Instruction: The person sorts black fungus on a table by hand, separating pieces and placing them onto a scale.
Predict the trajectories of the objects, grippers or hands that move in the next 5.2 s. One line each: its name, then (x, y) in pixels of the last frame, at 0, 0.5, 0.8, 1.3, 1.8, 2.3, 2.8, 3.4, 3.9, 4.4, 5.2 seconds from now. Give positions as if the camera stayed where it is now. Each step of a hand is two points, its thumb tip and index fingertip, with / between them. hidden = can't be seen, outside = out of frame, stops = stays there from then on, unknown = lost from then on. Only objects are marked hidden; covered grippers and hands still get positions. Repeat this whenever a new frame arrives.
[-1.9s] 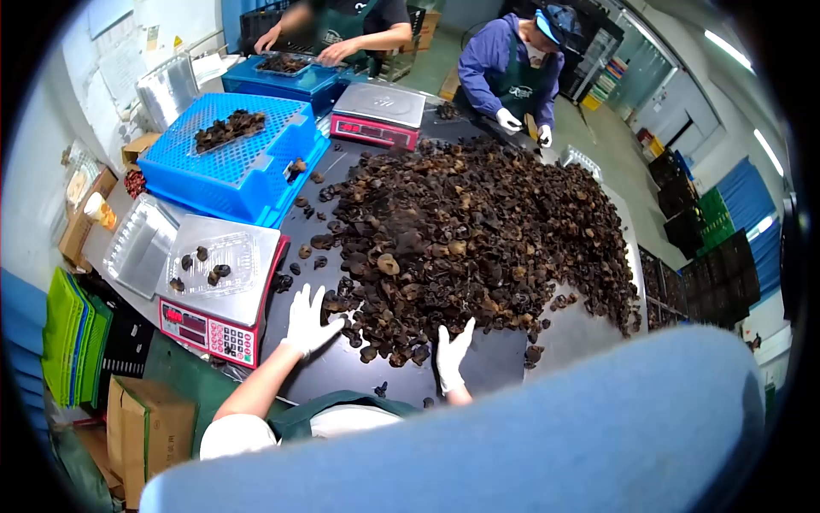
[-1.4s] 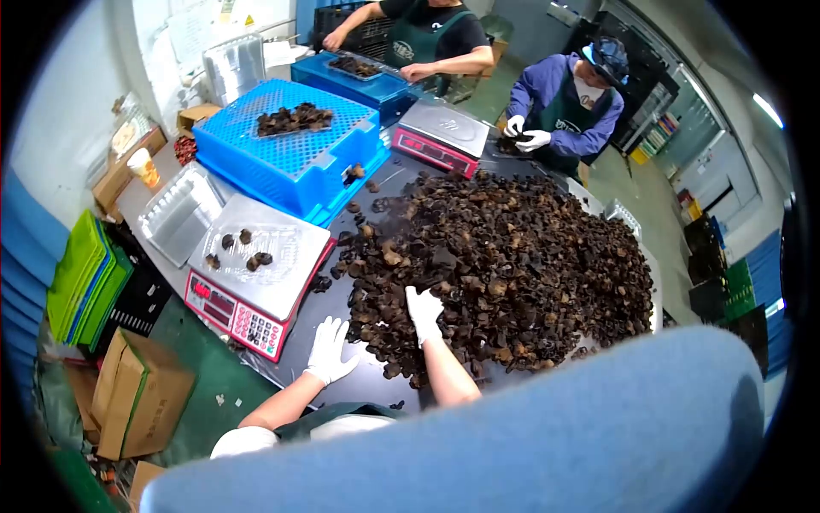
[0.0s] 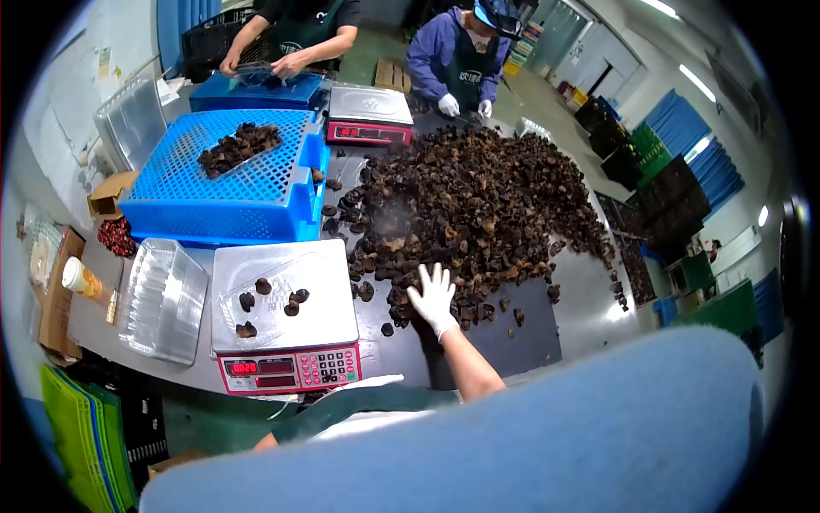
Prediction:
handful of black fungus: hidden hidden hidden (465, 309) (427, 338) (424, 339) (412, 340) (424, 342) (409, 341) (419, 340) (303, 301)
left hand: (397, 381)/(392, 357) (405, 327)/(404, 309) (397, 295)/(398, 283) (472, 315)/(478, 294) (406, 348)/(393, 308) (414, 347)/(411, 324) (382, 334)/(374, 321) (424, 341)/(426, 322) (381, 325)/(374, 309) (413, 346)/(402, 320) (301, 282)/(291, 269)
right hand: (410, 289)/(423, 265) (464, 328)/(465, 318) (489, 311)/(491, 301) (473, 318)/(484, 300) (475, 360)/(477, 346) (451, 362)/(459, 339) (464, 330)/(463, 321) (479, 332)/(481, 322) (566, 341)/(550, 330) (425, 374)/(435, 338) (309, 313)/(307, 279)

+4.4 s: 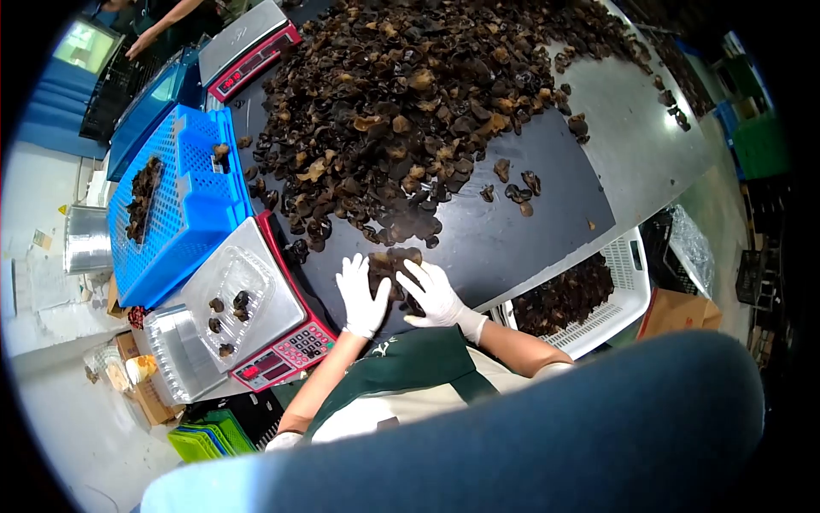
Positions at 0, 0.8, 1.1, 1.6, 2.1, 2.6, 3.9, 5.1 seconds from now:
clear plastic tray: (237, 303) (237, 303) (237, 303) (240, 307) (232, 313) (232, 313) (209, 322) (245, 298)
handful of black fungus: (392, 272) (225, 323) (224, 324) (235, 306) (229, 316) (229, 316) hidden hidden
handful of black fungus: hidden hidden hidden hidden (373, 268) (345, 261) (193, 316) (270, 267)
left hand: (387, 283)/(362, 258) (208, 315)/(199, 305) (211, 325)/(200, 312) (207, 324)/(206, 310) (331, 336)/(330, 319) (384, 325)/(386, 316) (186, 328)/(187, 314) (229, 356)/(211, 342)
right hand: (409, 315)/(398, 274) (228, 340)/(198, 322) (223, 340)/(202, 318) (361, 265)/(356, 252) (551, 283)/(569, 269) (355, 262)/(350, 234) (226, 332)/(215, 329) (313, 269)/(309, 255)

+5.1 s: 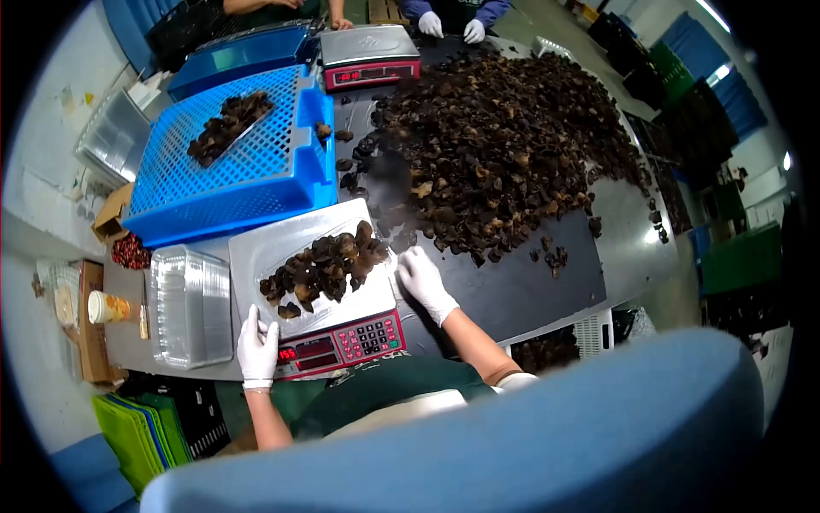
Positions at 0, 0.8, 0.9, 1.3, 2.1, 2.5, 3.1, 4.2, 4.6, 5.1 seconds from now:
clear plastic tray: (322, 272) (316, 276) (315, 272) (312, 279) (296, 229) (260, 155) (246, 133) stops
clear plastic tray: hidden hidden hidden hidden hidden hidden (169, 310) (234, 274) (312, 284) (305, 282)
left hand: (275, 328)/(254, 306) (295, 299)/(268, 272) (312, 295)/(284, 267) (231, 317)/(211, 302) (250, 276)/(242, 260) (221, 195)/(215, 186) (194, 232)/(178, 217) (237, 316)/(232, 312) (299, 332)/(283, 312) (335, 373)/(312, 362)
right hand: (398, 269)/(399, 256) (371, 262)/(360, 246) (353, 283)/(337, 262) (438, 276)/(437, 248) (366, 209)/(357, 205) (318, 131)/(317, 126) (426, 218)/(416, 215) (465, 325)/(464, 313) (481, 306)/(477, 297) (381, 252)/(379, 213)

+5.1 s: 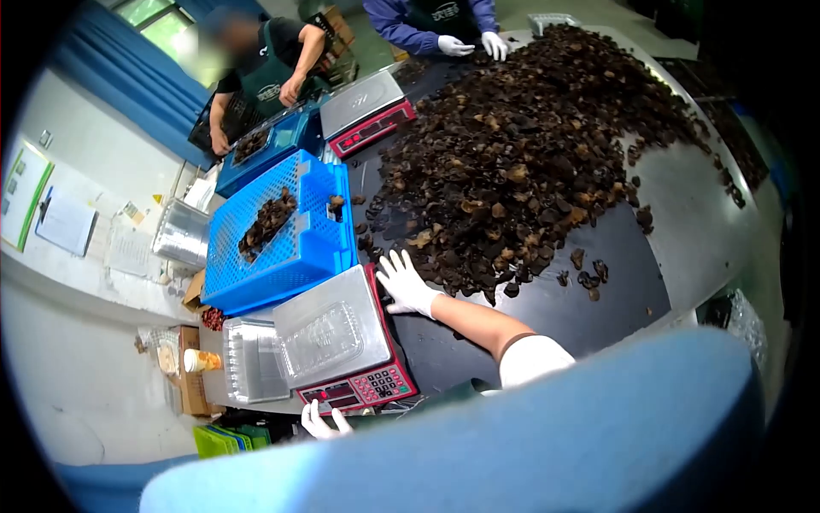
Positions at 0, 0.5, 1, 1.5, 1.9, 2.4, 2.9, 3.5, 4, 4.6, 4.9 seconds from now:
handful of black fungus: hidden hidden (460, 302) (467, 317) (476, 314) (482, 310) (476, 327) (477, 336) (469, 316) (311, 331) (310, 336)
left hand: (334, 412)/(312, 402) (371, 403)/(358, 387) (454, 292)/(445, 268) (444, 350)/(434, 319) (454, 356)/(445, 324) (471, 341)/(462, 307) (464, 313)/(466, 299) (462, 371)/(430, 320) (460, 320)/(457, 298) (307, 340)/(297, 320) (301, 354)/(291, 329)
right hand: (389, 306)/(380, 272) (451, 323)/(445, 314) (465, 327)/(463, 298) (463, 260)/(457, 252) (515, 277)/(506, 266) (492, 335)/(498, 307) (482, 319)/(484, 298) (496, 375)/(510, 321) (465, 320)/(455, 295) (313, 343)/(289, 311) (319, 345)/(296, 316)

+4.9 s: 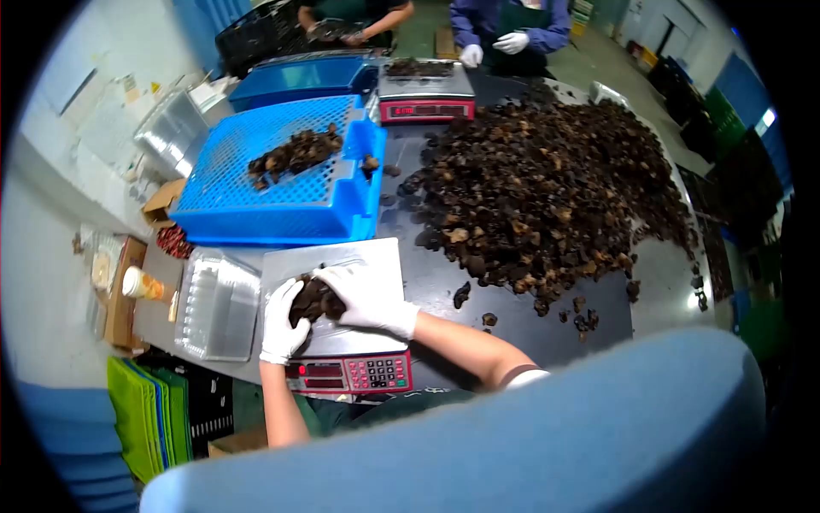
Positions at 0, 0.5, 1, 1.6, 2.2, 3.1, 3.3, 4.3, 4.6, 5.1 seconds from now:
clear plastic tray: (320, 298) (320, 298) (320, 298) (320, 298) (320, 298) (329, 294) (327, 297) (336, 294) stops
handful of black fungus: (315, 300) (325, 302) (342, 298) (342, 298) (342, 298) hidden hidden hidden hidden hidden
handful of black fungus: hidden hidden (479, 293) (477, 344) (475, 347) (319, 294) (320, 300) hidden hidden hidden
left hand: (301, 319)/(300, 285) (337, 327)/(318, 284) (341, 328)/(311, 290) (431, 362)/(445, 330) (465, 351)/(470, 337) (288, 291)/(284, 269) (262, 294)/(262, 273) (278, 325)/(261, 300) (234, 338)/(216, 323) (294, 314)/(290, 312)
right hand: (335, 315)/(319, 274) (343, 328)/(329, 285) (465, 321)/(464, 308) (481, 377)/(492, 340) (474, 356)/(468, 330) (330, 318)/(316, 269) (358, 292)/(352, 259) (354, 227)/(350, 227) (461, 251)/(460, 234) (431, 298)/(427, 287)

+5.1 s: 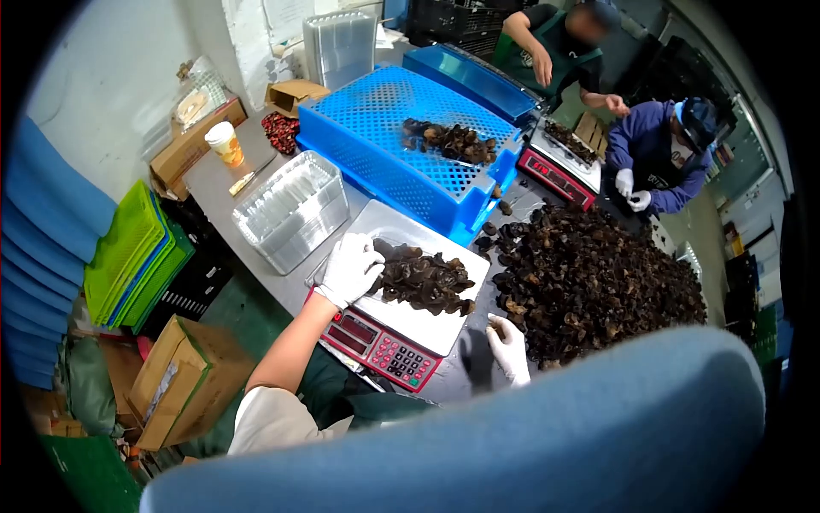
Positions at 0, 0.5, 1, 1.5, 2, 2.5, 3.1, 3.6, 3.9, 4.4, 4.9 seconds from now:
clear plastic tray: (420, 278) (420, 278) (420, 278) (420, 278) (419, 278) (447, 195) (439, 122) stops
clear plastic tray: hidden hidden hidden hidden hidden hidden (285, 202) (307, 204) (314, 202) (369, 251) (441, 280)
left hand: (380, 267)/(378, 263) (396, 268)/(388, 265) (408, 292)/(406, 289) (458, 365)/(463, 354) (354, 273)/(352, 262) (386, 190)/(387, 183) (388, 140)/(380, 134) (303, 215)/(299, 201) (320, 215)/(316, 200) (345, 239)/(343, 224) (497, 319)/(510, 305)
right hand: (489, 329)/(491, 318) (492, 342)/(495, 332) (492, 344)/(494, 330) (494, 447)/(495, 448) (473, 313)/(477, 293) (503, 216)/(501, 204) (522, 236)/(512, 230) (550, 372)/(546, 364) (536, 385)/(532, 378) (533, 382)/(533, 373) (543, 354)/(557, 341)

